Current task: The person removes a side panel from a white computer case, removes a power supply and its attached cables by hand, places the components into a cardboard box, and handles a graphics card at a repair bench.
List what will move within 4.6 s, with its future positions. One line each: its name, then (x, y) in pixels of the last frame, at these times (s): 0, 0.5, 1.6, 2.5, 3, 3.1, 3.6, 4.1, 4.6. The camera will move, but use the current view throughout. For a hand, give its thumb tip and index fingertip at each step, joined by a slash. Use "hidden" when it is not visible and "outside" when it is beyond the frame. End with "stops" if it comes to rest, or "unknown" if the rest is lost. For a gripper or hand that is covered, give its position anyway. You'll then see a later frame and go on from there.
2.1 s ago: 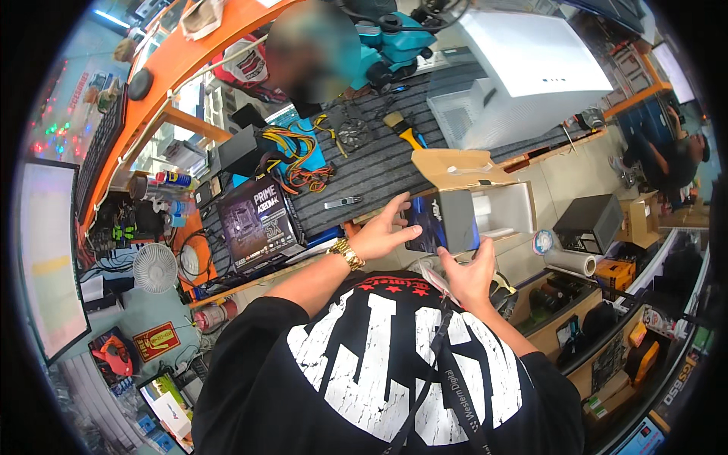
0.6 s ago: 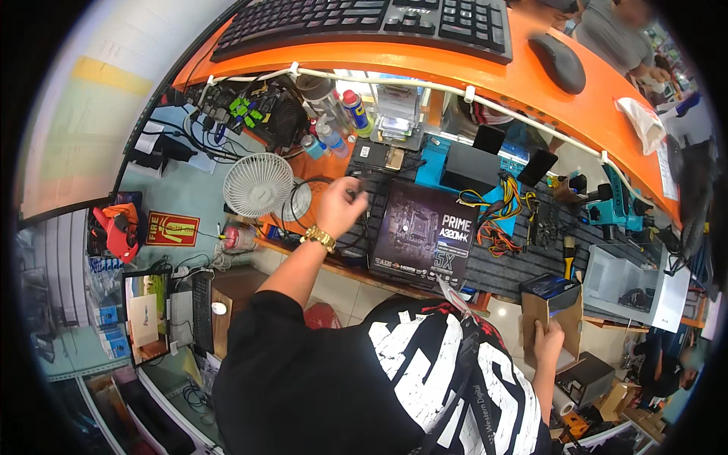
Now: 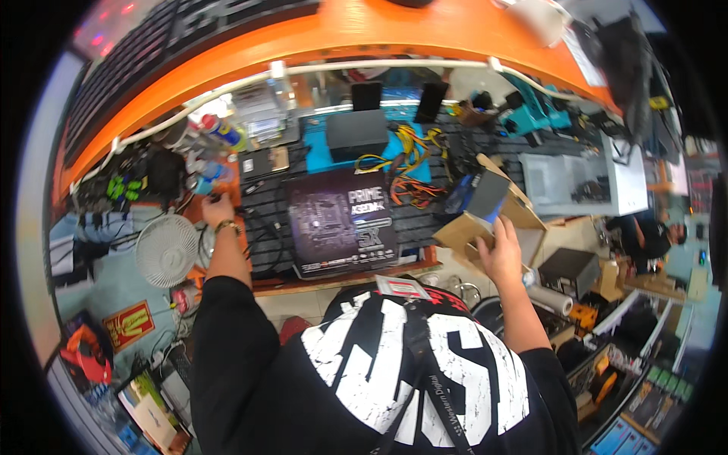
black and blue cardboard box: (491, 218) (507, 225) stops
black power supply with cables: (357, 134) (357, 134) (362, 128) (298, 203) (326, 227) (325, 229) (349, 227) stops
small silver and black utility knife: (214, 198) (228, 191) stops
left hand: (224, 193)/(214, 198) (230, 194)/(224, 203) (346, 150)/(350, 100) (287, 237)/(273, 166) (324, 222)/(327, 189) (327, 220)/(326, 183) (396, 196)/(397, 161) (393, 159)/(390, 149) (402, 156)/(394, 148)
right hand: (481, 240)/(494, 217) (454, 221)/(466, 210) (459, 223)/(469, 205) (381, 229)/(384, 203) (406, 201)/(407, 191) (404, 197)/(405, 188) (402, 173)/(399, 171) (371, 238)/(395, 187) (377, 225)/(399, 200)

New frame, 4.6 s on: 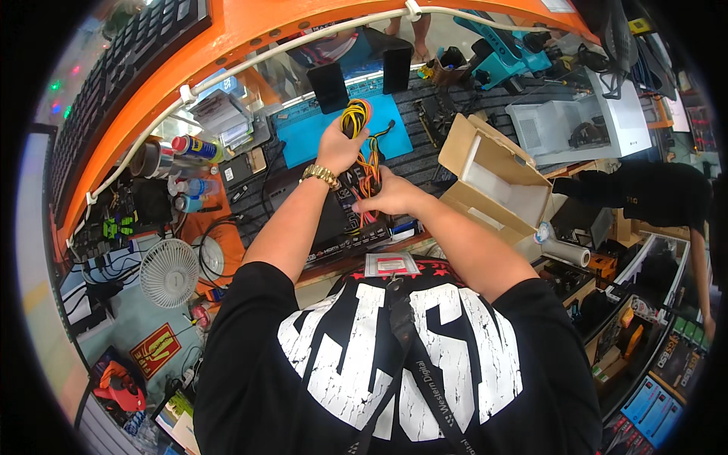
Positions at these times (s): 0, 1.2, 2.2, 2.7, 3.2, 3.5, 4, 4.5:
black power supply with cables: (329, 213) (320, 214) (324, 214) (324, 220) (325, 221) (324, 219) (325, 223) (315, 224)
left hand: (370, 131)/(361, 125) (348, 143)/(348, 136) (353, 147)/(354, 134) (365, 153)/(359, 139) (359, 141)/(355, 130) (364, 145)/(360, 133) (369, 151)/(361, 130) (335, 230)/(314, 164)
right hand: (359, 208)/(379, 176) (365, 162)/(368, 143) (373, 123)/(373, 148) (369, 119)/(347, 126) (365, 169)/(368, 172) (396, 163)/(388, 167) (344, 148)/(352, 134) (355, 144)/(354, 143)

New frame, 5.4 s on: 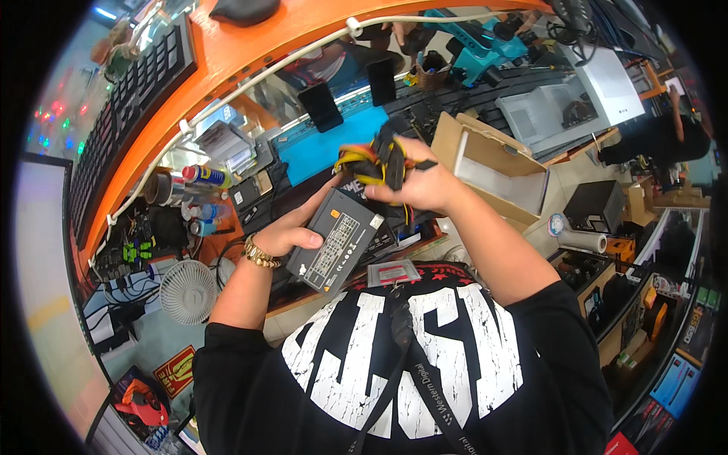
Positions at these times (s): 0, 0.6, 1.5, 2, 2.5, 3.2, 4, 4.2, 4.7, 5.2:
black and blue cardboard box: (494, 171) (494, 171) (494, 171) (494, 171) (494, 171) (494, 171) (494, 171) (481, 182) stops
black power supply with cables: (337, 239) (442, 226) (532, 149) (509, 165) (504, 161) (491, 175) (500, 174) stops
left hand: (320, 241)/(340, 183) (425, 177)/(433, 199) (481, 157)/(461, 128) (473, 183)/(479, 121) (467, 172)/(480, 129) (461, 165)/(474, 147) (430, 113)/(416, 107) (440, 143)/(431, 160) (440, 170)/(409, 165) (434, 166)/(417, 160)
right hand: (368, 194)/(361, 158) (482, 253)/(492, 153) (543, 165)/(554, 139) (510, 187)/(523, 137) (506, 196)/(522, 142) (517, 209)/(524, 181) (551, 174)/(549, 172) (537, 194)/(532, 195) (529, 185)/(529, 175) (535, 184)/(540, 167)

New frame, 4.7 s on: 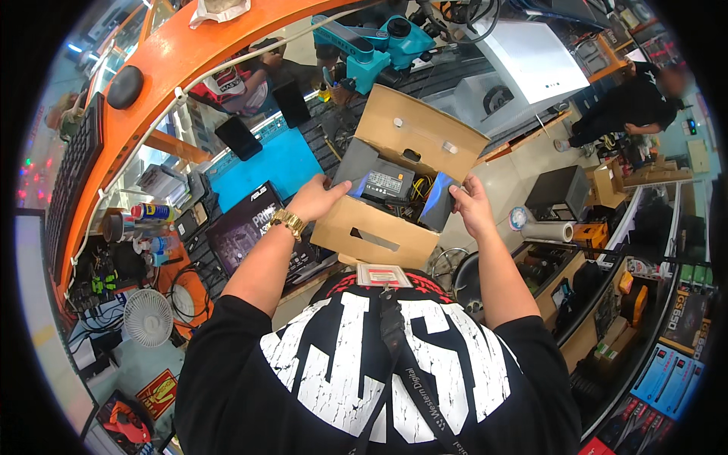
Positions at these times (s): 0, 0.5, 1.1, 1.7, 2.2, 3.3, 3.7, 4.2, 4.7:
black and blue cardboard box: (395, 188) (394, 194) (393, 209) (398, 210) (400, 203) (408, 189) (404, 186) stops
left hand: (348, 184)/(324, 182) (341, 182)/(329, 176) (341, 191)/(331, 171) (350, 188)/(328, 164) (339, 174)/(321, 165) (378, 156)/(378, 142) (383, 154)/(382, 145) (385, 152)/(381, 146) (384, 150)/(376, 145)
right hand: (452, 186)/(454, 175) (453, 184)/(461, 165) (433, 227)/(434, 211) (432, 226)/(431, 210) (431, 240)/(428, 216) (428, 173)/(429, 159) (414, 167)/(411, 157) (413, 165)/(414, 162) (412, 159)/(412, 151)

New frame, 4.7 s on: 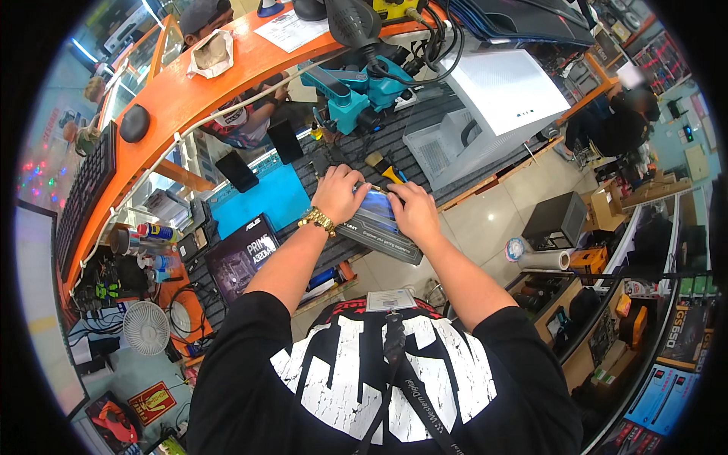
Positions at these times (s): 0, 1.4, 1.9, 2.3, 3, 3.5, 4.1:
black and blue cardboard box: (378, 221) (380, 222) (382, 220) (382, 223) (380, 218) (478, 286) (524, 280)
left hand: (367, 187)/(360, 182) (368, 188)/(361, 183) (356, 180)/(355, 179) (362, 203)/(360, 183) (351, 200)/(351, 183) (390, 228)/(391, 222) (385, 249)/(362, 201)
right hand: (393, 196)/(393, 187) (389, 197)/(390, 194) (364, 232)/(377, 213) (378, 234)/(384, 219) (366, 212)/(368, 207) (481, 278)/(491, 277) (520, 281)/(523, 286)

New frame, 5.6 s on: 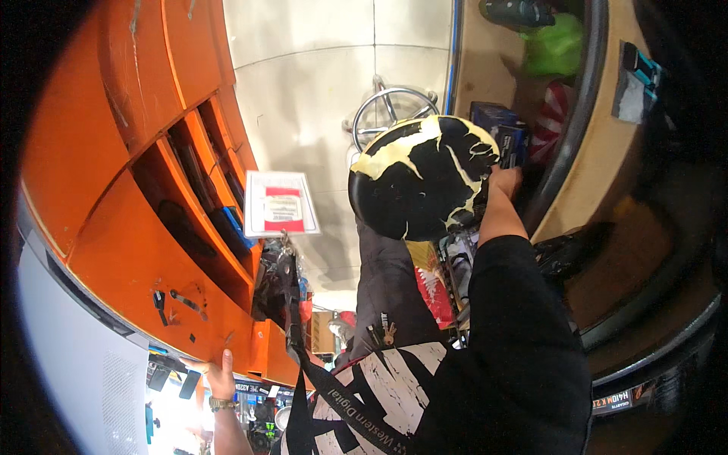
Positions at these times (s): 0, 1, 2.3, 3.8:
graphics card: (170, 361) (170, 361) (170, 361) (192, 421)
left hand: (230, 352)/(195, 345) (241, 328)/(190, 336) (321, 378)/(321, 371) (344, 347)/(347, 342)
right hand: (495, 162)/(511, 169) (458, 208)/(468, 216) (205, 358)/(173, 345) (181, 436)/(183, 411)

